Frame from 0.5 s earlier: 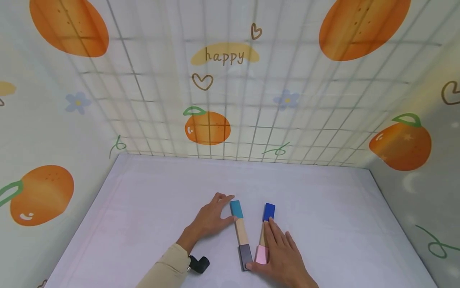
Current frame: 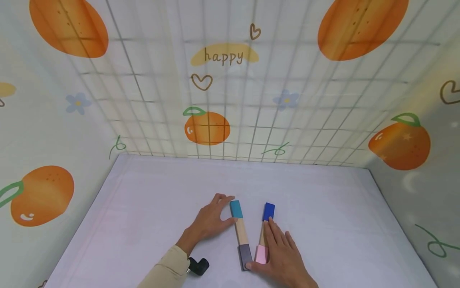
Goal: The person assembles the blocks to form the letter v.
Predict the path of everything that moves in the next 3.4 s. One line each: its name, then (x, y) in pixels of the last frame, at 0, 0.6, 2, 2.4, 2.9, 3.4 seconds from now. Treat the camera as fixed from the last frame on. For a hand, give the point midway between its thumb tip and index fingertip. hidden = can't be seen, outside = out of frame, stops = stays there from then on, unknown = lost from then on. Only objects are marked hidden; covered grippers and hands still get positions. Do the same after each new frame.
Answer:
left hand: (249, 204) (249, 206) (260, 222) (260, 227) (261, 227) unknown
right hand: (268, 238) (268, 237) (275, 228) unknown

